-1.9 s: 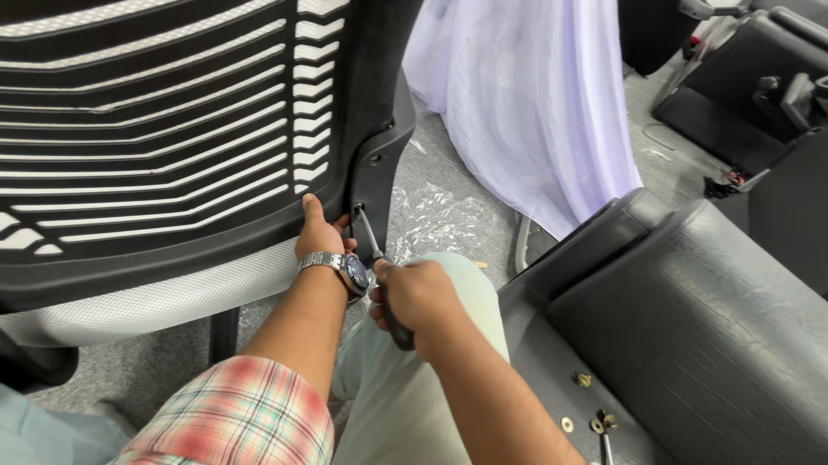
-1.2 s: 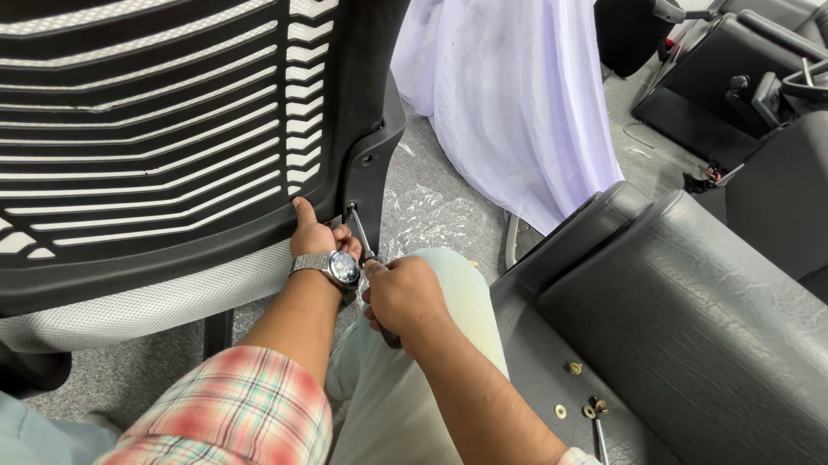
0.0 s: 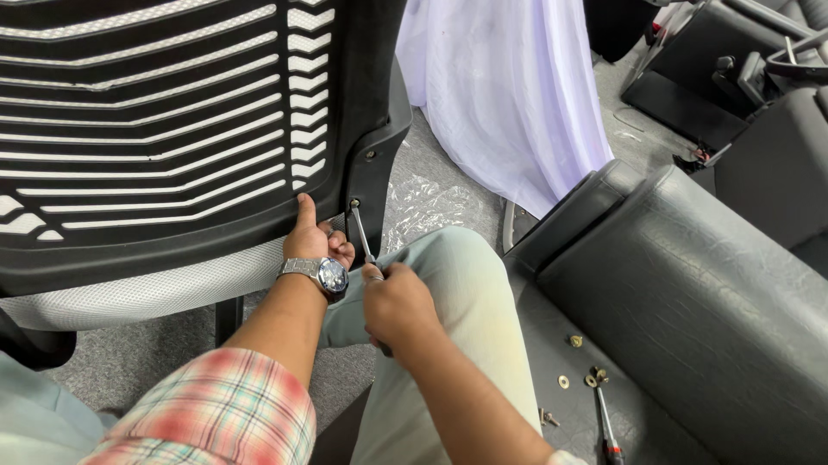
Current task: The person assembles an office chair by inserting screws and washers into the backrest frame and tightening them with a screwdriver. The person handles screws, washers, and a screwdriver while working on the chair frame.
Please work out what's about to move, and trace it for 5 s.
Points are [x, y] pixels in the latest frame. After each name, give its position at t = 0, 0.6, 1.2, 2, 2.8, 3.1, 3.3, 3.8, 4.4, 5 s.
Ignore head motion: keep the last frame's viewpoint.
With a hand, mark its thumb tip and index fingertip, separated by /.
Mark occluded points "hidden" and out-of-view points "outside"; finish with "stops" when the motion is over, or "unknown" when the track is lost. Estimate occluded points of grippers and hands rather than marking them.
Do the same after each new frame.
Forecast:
black-handled screwdriver: [371, 269] [366, 281] [371, 272] [371, 272] [377, 268] [378, 273] [372, 273] [381, 271] [373, 280] [369, 288]
office chair with slatted backrest and white mesh seat: [188, 161] [190, 159] [187, 158] [189, 157] [189, 157] [188, 154] [190, 157] [192, 158] [178, 157] [171, 160]
left hand: [296, 192]/[326, 222] [298, 191]/[332, 220] [298, 187]/[341, 214] [301, 191]/[346, 214] [301, 191]/[342, 216] [299, 189]/[343, 213] [302, 190]/[340, 214] [302, 189]/[342, 215] [293, 190]/[322, 219] [289, 195]/[316, 226]
right hand: [371, 275]/[371, 294] [367, 259]/[357, 278] [366, 273]/[359, 296] [360, 276]/[361, 294] [371, 271]/[374, 297] [381, 250]/[366, 271] [361, 262]/[360, 285] [387, 244]/[365, 258] [375, 254]/[357, 276] [363, 287]/[352, 305]

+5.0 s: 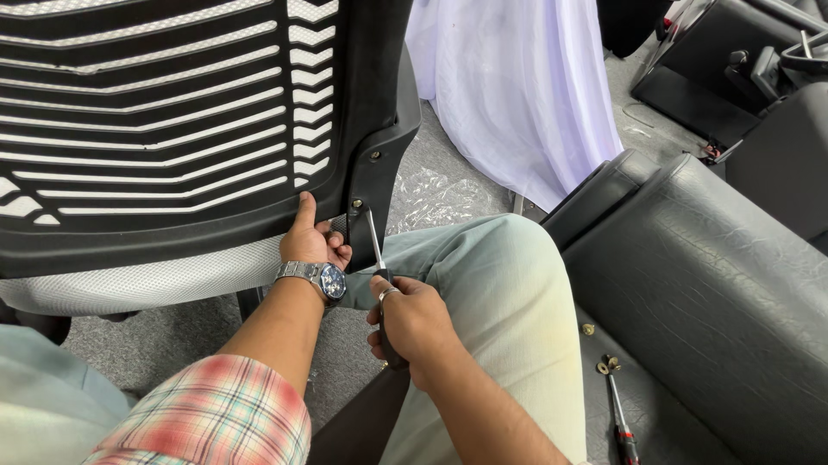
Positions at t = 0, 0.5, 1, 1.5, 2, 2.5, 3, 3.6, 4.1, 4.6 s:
black-handled screwdriver: [383, 280] [372, 280] [372, 275] [371, 270] [399, 222] [413, 215] [464, 228] [532, 336] [518, 368] [507, 366]
office chair with slatted backrest and white mesh seat: [188, 155] [189, 157] [192, 154] [245, 126] stops
left hand: [302, 190]/[328, 220] [302, 191]/[325, 222] [307, 185]/[328, 216] [317, 196]/[331, 212] [179, 203]/[188, 219] [202, 213]/[174, 219] [492, 229]/[449, 228] [569, 306]/[550, 330] [548, 336]/[542, 342] [521, 342]/[519, 344]
right hand: [377, 279]/[367, 297] [367, 277]/[355, 297] [367, 273]/[355, 295] [364, 268]/[358, 286] [395, 215]/[392, 226] [409, 203]/[405, 215] [475, 255]/[450, 246] [591, 337]/[573, 340] [545, 378]/[549, 354] [544, 376]/[545, 367]

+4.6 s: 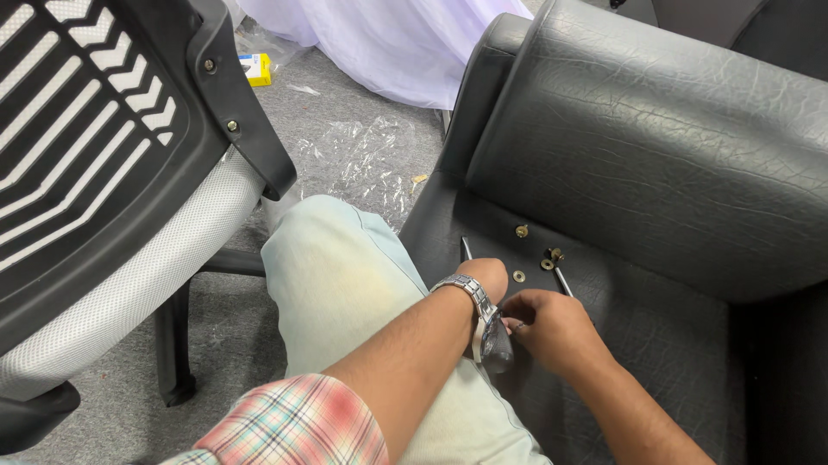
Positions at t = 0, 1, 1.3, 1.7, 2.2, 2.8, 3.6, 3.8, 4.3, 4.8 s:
black-handled screwdriver: [486, 316] [488, 312] [472, 299] [381, 283] [198, 371] outside [12, 427] [25, 427] outside outside
office chair with slatted backrest and white mesh seat: [110, 187] [110, 187] [110, 187] [110, 187] [110, 187] [110, 187] [80, 182] [68, 197] [4, 262] outside
small metal screw: hidden [516, 306] [502, 289] [414, 262] [163, 332] outside outside outside [12, 389] [9, 381]
left hand: [492, 288]/[493, 289] [501, 259]/[496, 273] [484, 243]/[483, 256] [397, 217]/[394, 238] [215, 293]/[209, 330] outside outside/[36, 362] [18, 345]/[49, 367] [129, 387]/[151, 406] [125, 428]/[118, 464]
right hand: [505, 325]/[506, 313] [525, 316]/[526, 310] [511, 294]/[504, 290] [438, 247]/[440, 254] [220, 303]/[223, 308] [7, 368]/[8, 356] [15, 376]/[10, 370] [18, 375]/[24, 362] [66, 370]/[70, 354] [95, 360]/[63, 340]

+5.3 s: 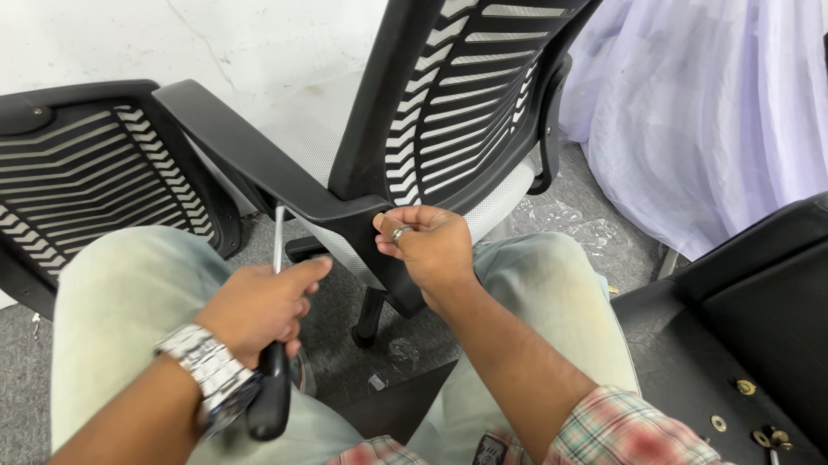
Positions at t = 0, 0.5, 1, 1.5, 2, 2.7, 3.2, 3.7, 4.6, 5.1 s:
black-handled screwdriver: [273, 342] [259, 158] [329, 123] [323, 102] [320, 91] [344, 104] [340, 107] [274, 167] [469, 267] [473, 274]
small metal screw: [380, 217] [379, 218] [381, 217] [379, 223] [378, 229] [389, 244] [387, 242] [384, 230] [375, 219] [375, 219]
left hand: [326, 263]/[309, 292] [344, 162]/[284, 156] [392, 145]/[333, 175] [385, 135]/[323, 160] [390, 153]/[317, 146] [405, 174]/[318, 182] [403, 170]/[332, 176] [354, 125]/[318, 145] [404, 240]/[362, 249] [362, 246]/[314, 174]
right hand: [379, 218]/[382, 222] [378, 218]/[378, 227] [382, 219]/[378, 231] [380, 224]/[379, 222] [374, 237]/[379, 228] [382, 251]/[381, 248] [383, 249]/[379, 249] [395, 241]/[385, 236] [484, 290]/[469, 282] [485, 302]/[489, 277]

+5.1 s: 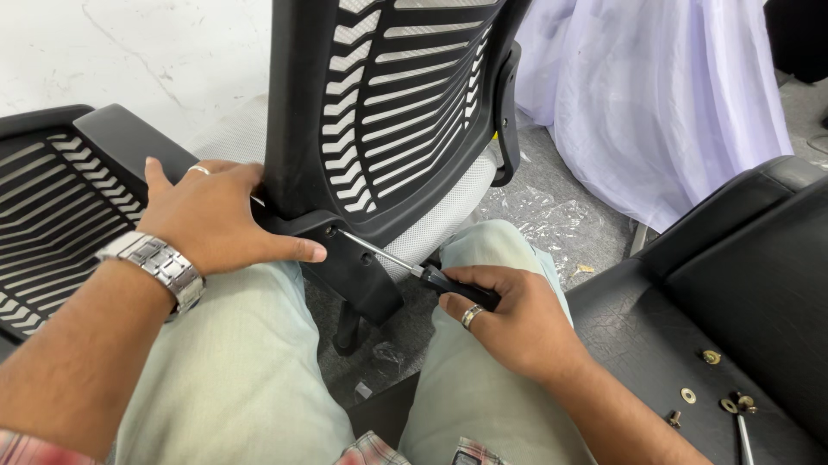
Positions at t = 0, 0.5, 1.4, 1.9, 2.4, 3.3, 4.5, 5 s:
black-handled screwdriver: [433, 276] [429, 275] [420, 276] [424, 287] [414, 285] [414, 294] [410, 285] [405, 283]
left hand: [317, 260]/[264, 190] [321, 254]/[274, 213] [320, 250]/[271, 214] [315, 248]/[258, 213] [313, 248]/[258, 212] [306, 247]/[255, 206] stops
right hand: [446, 304]/[452, 277] [435, 299]/[442, 272] [444, 309]/[463, 300] [444, 291]/[441, 296] [428, 305]/[434, 295] [430, 285]/[430, 310] [432, 288]/[429, 305] [416, 305]/[429, 303]

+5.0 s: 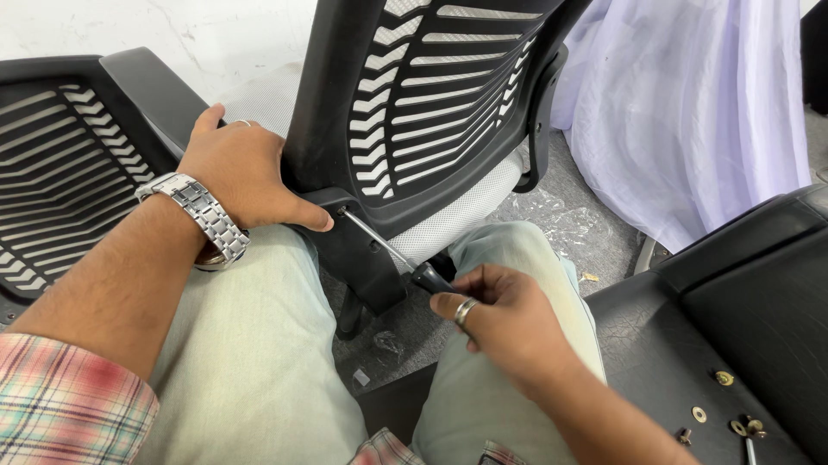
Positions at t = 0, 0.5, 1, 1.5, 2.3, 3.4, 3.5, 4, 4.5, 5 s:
black-handled screwdriver: [424, 275] [431, 282] [431, 273] [432, 285] [429, 288] [426, 279] [422, 281] [427, 288] [421, 290] [420, 297]
right hand: [435, 298]/[446, 297] [449, 271]/[446, 294] [441, 299]/[444, 266] [450, 274]/[438, 294] [441, 298]/[450, 306] [439, 304]/[448, 285] [432, 300]/[439, 292] [440, 314]/[453, 305] [439, 300]/[438, 303] [432, 320]/[442, 309]

